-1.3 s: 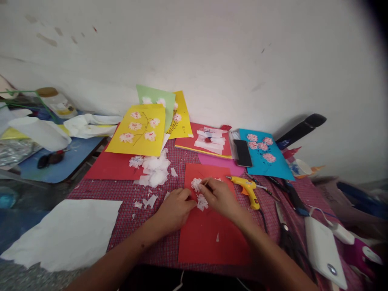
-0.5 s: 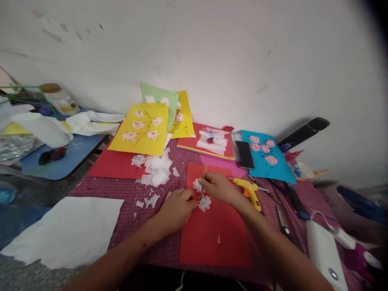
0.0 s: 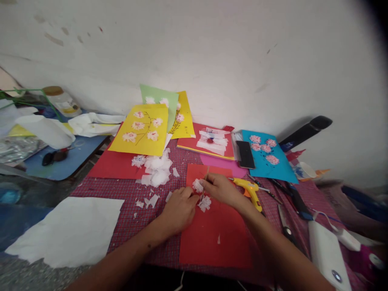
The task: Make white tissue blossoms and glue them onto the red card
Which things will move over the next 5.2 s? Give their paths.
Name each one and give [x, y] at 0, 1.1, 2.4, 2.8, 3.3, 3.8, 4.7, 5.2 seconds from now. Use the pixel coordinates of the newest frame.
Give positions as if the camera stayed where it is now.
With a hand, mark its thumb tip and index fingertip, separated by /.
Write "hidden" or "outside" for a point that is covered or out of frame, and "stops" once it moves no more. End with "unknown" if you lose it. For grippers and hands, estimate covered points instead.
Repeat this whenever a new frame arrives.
wooden stick: [207, 174] [210, 178] [216, 180] [215, 182] [237, 212] [231, 236] stops
yellow hot glue gun: [249, 189] [249, 189] [249, 189] [249, 189] [249, 189] [250, 188] [227, 175] [207, 179]
left hand: [194, 205]/[199, 200] [195, 205]/[200, 203] [194, 206]/[201, 201] [194, 206]/[203, 200] [195, 206]/[203, 201] [193, 208]/[204, 200] [196, 211]/[203, 201] [199, 212]/[203, 202]
right hand: [202, 181]/[206, 189] [205, 182]/[210, 189] [211, 180]/[214, 189] [209, 183]/[211, 190] [231, 209]/[223, 206] [255, 204]/[257, 195] [230, 189]/[229, 189] [216, 191]/[217, 192]

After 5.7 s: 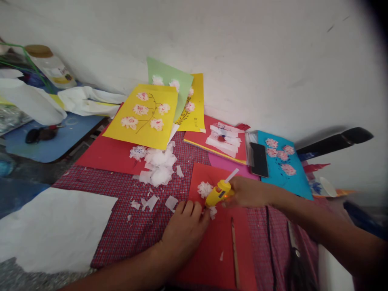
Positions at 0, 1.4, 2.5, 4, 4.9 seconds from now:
yellow hot glue gun: [219, 192] [223, 193] hidden [257, 197] [257, 200]
small white tissue piece: [172, 203] [172, 203] [172, 203] [172, 203] [187, 211]
left hand: [202, 221]/[208, 210] [203, 221]/[208, 210] [203, 221]/[209, 209] [191, 236]/[204, 224] [185, 209]/[185, 211]

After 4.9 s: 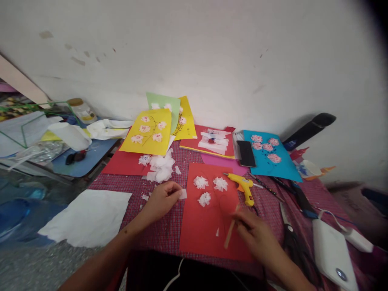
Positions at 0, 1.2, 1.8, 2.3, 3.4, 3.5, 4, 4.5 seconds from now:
wooden stick: [232, 226] [222, 200] [204, 173] [204, 174] [217, 181] [219, 181] [215, 178] [202, 174]
small white tissue piece: [182, 194] [199, 207] hidden hidden [200, 194] [200, 194] [199, 187] hidden
left hand: [181, 192]/[182, 195] [198, 210]/[207, 204] [198, 192]/[201, 191] [199, 191]/[203, 191] [197, 200]/[200, 191] [198, 200]/[199, 191] [199, 195]/[202, 193] [200, 191]/[201, 191]
right hand: [237, 222]/[229, 220] [215, 201]/[212, 209] [201, 179]/[204, 188] [202, 179]/[204, 189] [212, 180]/[216, 189] [214, 179]/[217, 186] [205, 182]/[208, 188] [201, 180]/[203, 186]

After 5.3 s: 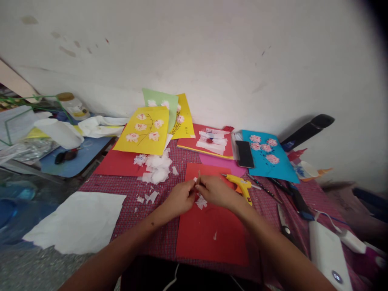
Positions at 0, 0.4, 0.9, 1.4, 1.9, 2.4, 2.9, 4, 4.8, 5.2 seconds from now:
wooden stick: [199, 177] [202, 180] [204, 180] [206, 181] [239, 212] [240, 219] [243, 216] [216, 203] [191, 173] [193, 177]
small white tissue piece: hidden hidden hidden hidden hidden hidden [158, 166] [188, 201] [194, 193] hidden
left hand: [195, 193]/[199, 192] [194, 197]/[198, 200] [194, 197]/[200, 197] [196, 197]/[200, 200] [162, 197]/[166, 199] [153, 170]/[159, 166] [161, 166]/[160, 169] [187, 208]/[190, 204] [192, 194]/[192, 200] [195, 196]/[194, 201]
right hand: [198, 186]/[199, 191] [200, 188]/[200, 193] [201, 186]/[201, 191] [204, 185]/[202, 189] [233, 210]/[230, 210] [232, 217]/[230, 215] [235, 213]/[231, 209] [211, 202]/[207, 203] [191, 182]/[194, 188] [195, 185]/[198, 191]

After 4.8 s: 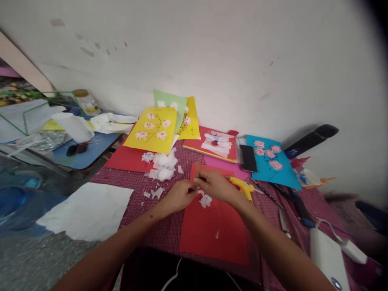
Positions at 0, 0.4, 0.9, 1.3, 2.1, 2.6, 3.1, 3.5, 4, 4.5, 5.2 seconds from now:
wooden stick: [198, 172] [199, 176] [199, 177] [199, 180] [231, 219] [233, 224] [233, 225] [232, 226] [237, 224] [225, 222] [193, 193]
left hand: [197, 192]/[197, 198] [199, 195]/[198, 200] [198, 195]/[198, 201] [197, 196]/[198, 199] [171, 196]/[173, 199] [165, 176]/[165, 180] [168, 178]/[167, 176] [163, 173]/[165, 177] [161, 170]/[159, 172] [161, 168]/[157, 165] [162, 166]/[159, 164]
right hand: [197, 181]/[200, 186] [200, 184]/[203, 190] [200, 186]/[204, 193] [200, 189]/[203, 195] [225, 219]/[221, 216] [227, 223]/[224, 222] [227, 225]/[224, 222] [226, 225]/[223, 223] [228, 223]/[226, 219] [219, 222]/[214, 218] [188, 192]/[181, 185]

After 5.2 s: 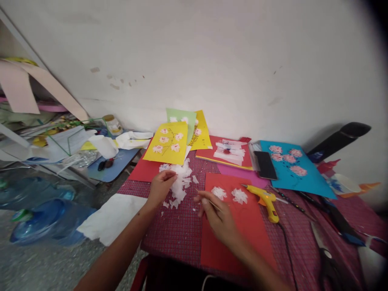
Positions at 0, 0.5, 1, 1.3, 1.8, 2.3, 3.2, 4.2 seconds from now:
wooden stick: [209, 202] [197, 181] [205, 180] [219, 193] [223, 208] [227, 220] [231, 223] [216, 191]
small white tissue piece: [175, 175] [182, 177] [186, 182] [195, 195] [196, 199] [203, 204] [215, 225] hidden
left hand: [178, 177]/[175, 175] [181, 179]/[178, 177] [186, 187]/[184, 175] [198, 192]/[194, 194] [198, 196]/[196, 196] [204, 200]/[205, 201] [214, 224]/[215, 230] [214, 207]/[216, 209]
right hand: [205, 200]/[197, 194] [189, 180]/[189, 177] [194, 181]/[197, 179] [210, 191]/[208, 184] [215, 204]/[211, 194] [220, 217]/[212, 210] [233, 226]/[227, 225] [213, 198]/[216, 205]

